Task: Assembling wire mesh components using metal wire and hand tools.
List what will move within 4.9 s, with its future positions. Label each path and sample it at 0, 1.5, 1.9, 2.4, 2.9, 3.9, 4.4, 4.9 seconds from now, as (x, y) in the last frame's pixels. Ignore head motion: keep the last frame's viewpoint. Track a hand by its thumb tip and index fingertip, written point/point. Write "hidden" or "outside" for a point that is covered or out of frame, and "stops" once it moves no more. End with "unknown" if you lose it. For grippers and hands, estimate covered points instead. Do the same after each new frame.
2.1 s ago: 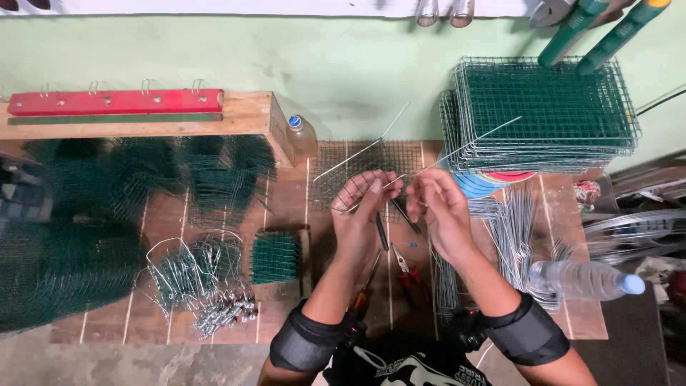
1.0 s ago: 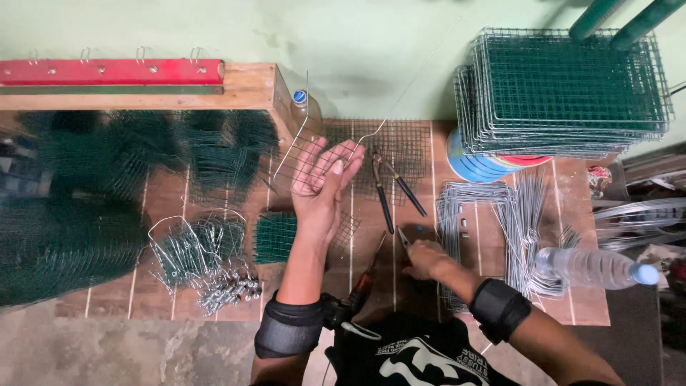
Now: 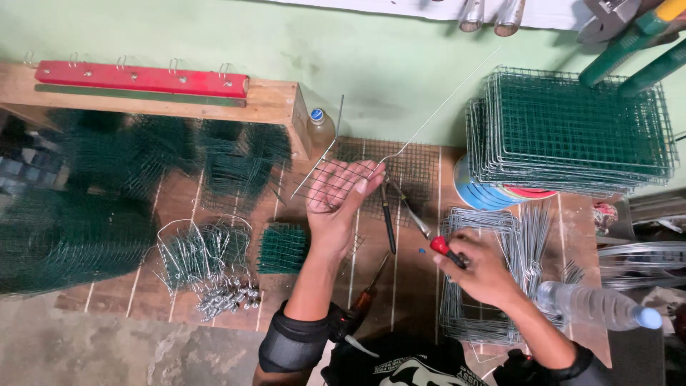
small wire mesh panel with bent wire frame: (339, 182) (348, 180) (343, 186) (339, 188) (342, 188) (344, 190) (350, 203) (350, 205)
red-handled needle-nose pliers: (437, 243) (430, 214) (424, 217) (417, 217) (416, 220) (417, 224) (427, 228) (432, 231)
left hand: (364, 184)/(348, 164) (377, 184)/(375, 169) (373, 186)/(368, 179) (371, 187)/(363, 182) (372, 188)/(366, 182) (375, 190)/(368, 184) (378, 197)/(372, 189) (382, 197)/(385, 192)
right hand: (437, 260)/(436, 246) (432, 231)/(447, 231) (424, 238)/(439, 237) (415, 238)/(423, 232) (415, 241)/(421, 233) (415, 244)/(422, 238) (430, 249)/(435, 249) (433, 255)/(437, 248)

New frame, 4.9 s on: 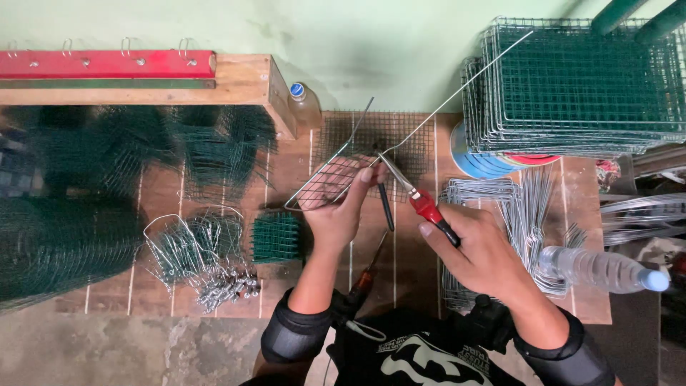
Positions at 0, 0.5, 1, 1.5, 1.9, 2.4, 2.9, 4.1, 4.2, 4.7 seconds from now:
small wire mesh panel with bent wire frame: (334, 180) (339, 183) (333, 185) (336, 177) (357, 175) (364, 177) (354, 189) (354, 195) (354, 197) (348, 208)
red-handled needle-nose pliers: (422, 203) (423, 203) (425, 207) (435, 190) (438, 193) (440, 202) (432, 204) (428, 211) (428, 211) (427, 217)
left hand: (367, 170)/(371, 164) (367, 174)/(366, 166) (361, 181)/(354, 169) (363, 187)/(361, 169) (377, 202)/(388, 174) (384, 204)/(389, 181) (389, 197)/(387, 188) (383, 198)/(388, 186) (382, 197)/(382, 187) (378, 195)/(374, 191)
right hand: (424, 227)/(429, 219) (426, 228)/(429, 220) (428, 230)/(431, 220) (428, 211)/(442, 200) (426, 208)/(441, 194) (429, 211)/(441, 203) (422, 217)/(431, 210) (419, 227)/(425, 218) (419, 227)/(424, 218) (424, 235)/(424, 228)

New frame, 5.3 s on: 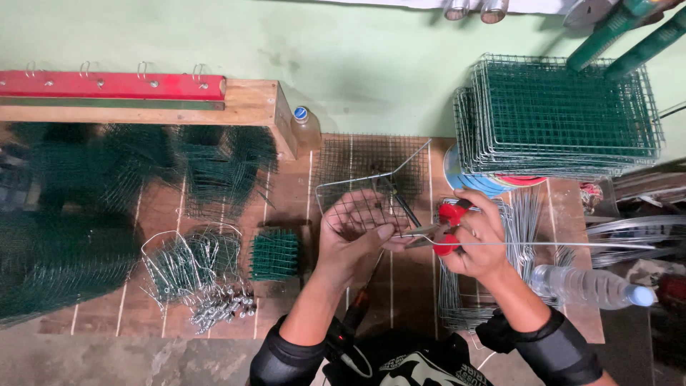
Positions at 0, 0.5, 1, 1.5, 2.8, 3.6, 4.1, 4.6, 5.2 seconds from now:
small wire mesh panel with bent wire frame: (358, 208) (376, 212) (374, 217) (367, 218) (359, 209) (374, 203) (387, 215) (385, 214) (373, 214)
red-handled needle-nose pliers: (445, 228) (451, 233) (452, 238) (445, 237) (446, 229) (446, 194) (464, 175) (459, 176) (454, 223)
left hand: (387, 228)/(382, 195) (394, 237)/(395, 204) (398, 239)/(395, 208) (394, 236)/(388, 207) (383, 223)/(378, 205) (394, 217)/(390, 186) (410, 230)/(407, 197) (412, 233)/(412, 203) (386, 230)/(385, 196)
right hand: (439, 230)/(452, 228) (440, 241)/(461, 228) (444, 238)/(458, 234) (425, 255)/(446, 242) (437, 252)/(449, 238) (439, 222)/(438, 223) (448, 202)/(463, 215) (450, 211)/(448, 206) (449, 244)/(446, 233)

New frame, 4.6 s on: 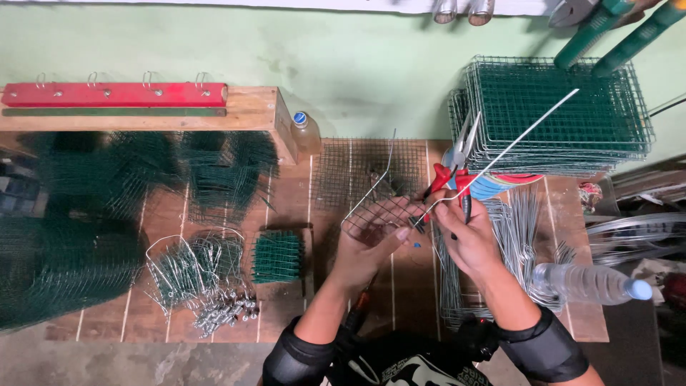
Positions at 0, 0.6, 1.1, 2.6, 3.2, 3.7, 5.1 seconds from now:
small wire mesh panel with bent wire frame: (381, 214) (368, 214) (368, 216) (377, 228) (370, 234) (378, 248) (406, 274)
red-handled needle-nose pliers: (452, 176) (448, 222) (453, 220) (461, 234) (462, 239) (461, 259) (506, 269)
left hand: (406, 232)/(406, 203) (381, 230)/(380, 196) (382, 233)/(384, 199) (382, 246)/(397, 200) (386, 251)/(390, 213) (389, 263)/(397, 220) (423, 293)/(425, 241)
right hand: (444, 211)/(442, 206) (443, 243)/(440, 233) (447, 243)/(453, 227) (452, 247)/(461, 234) (456, 254)/(463, 243) (454, 279)/(457, 259) (508, 298)/(522, 277)

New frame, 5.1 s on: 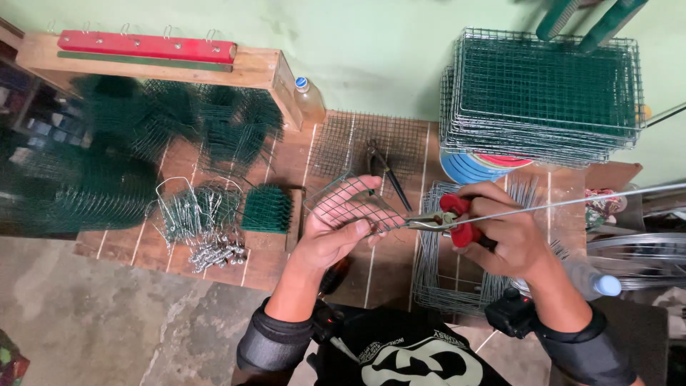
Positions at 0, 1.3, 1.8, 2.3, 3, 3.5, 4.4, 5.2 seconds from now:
small wire mesh panel with bent wire frame: (352, 206) (316, 195) (315, 193) (320, 192) (326, 189) (318, 185) (304, 208) (320, 202)
red-handled needle-nose pliers: (454, 220) (408, 219) (407, 217) (406, 211) (407, 210) (415, 209) (396, 228) (409, 230)
left hand: (363, 223)/(376, 180) (326, 213)/(342, 192) (326, 211)/(341, 195) (328, 210)/(341, 188) (328, 207)/(345, 177) (323, 203)/(340, 174) (317, 227)/(329, 199) (331, 220)/(342, 202)
right hand: (452, 247)/(468, 228) (401, 243)/(411, 229) (400, 241)/(411, 228) (399, 237)/(408, 220) (400, 227)/(413, 215) (419, 224)/(431, 219) (395, 253)/(400, 238) (406, 255)/(412, 239)

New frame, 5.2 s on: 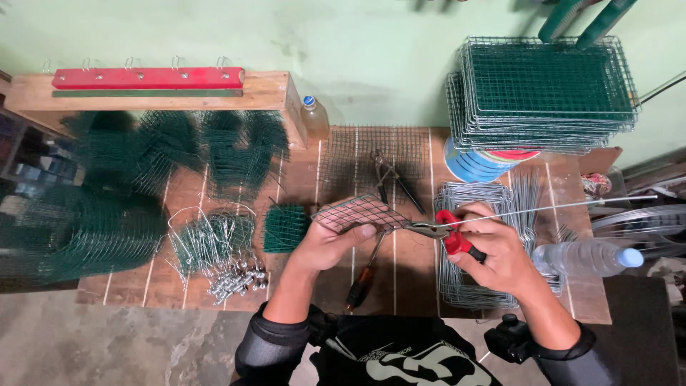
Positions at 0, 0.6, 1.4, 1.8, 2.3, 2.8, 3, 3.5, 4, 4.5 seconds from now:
small wire mesh panel with bent wire frame: (359, 214) (327, 202) (332, 190) (350, 171) (364, 156) (368, 159) (365, 160) (369, 158) (366, 159) (372, 171)
red-handled needle-nose pliers: (450, 232) (423, 235) (419, 241) (406, 246) stops
left hand: (372, 231)/(382, 211) (318, 176)/(338, 173) (311, 173)/(320, 157) (315, 167)/(321, 153) (349, 179)/(335, 159) (369, 186)/(348, 173) (366, 184)/(345, 172) (369, 183)/(348, 167) (362, 184)/(340, 167) (365, 192)/(349, 172)
right hand: (449, 257)/(452, 241) (422, 242)/(433, 240) (428, 259)/(430, 248) (396, 219)/(392, 207) (393, 175)/(391, 171) (400, 166)/(404, 164) (403, 168)/(407, 164) (400, 172)/(402, 174) (412, 166)/(405, 170) (402, 173)/(401, 180)

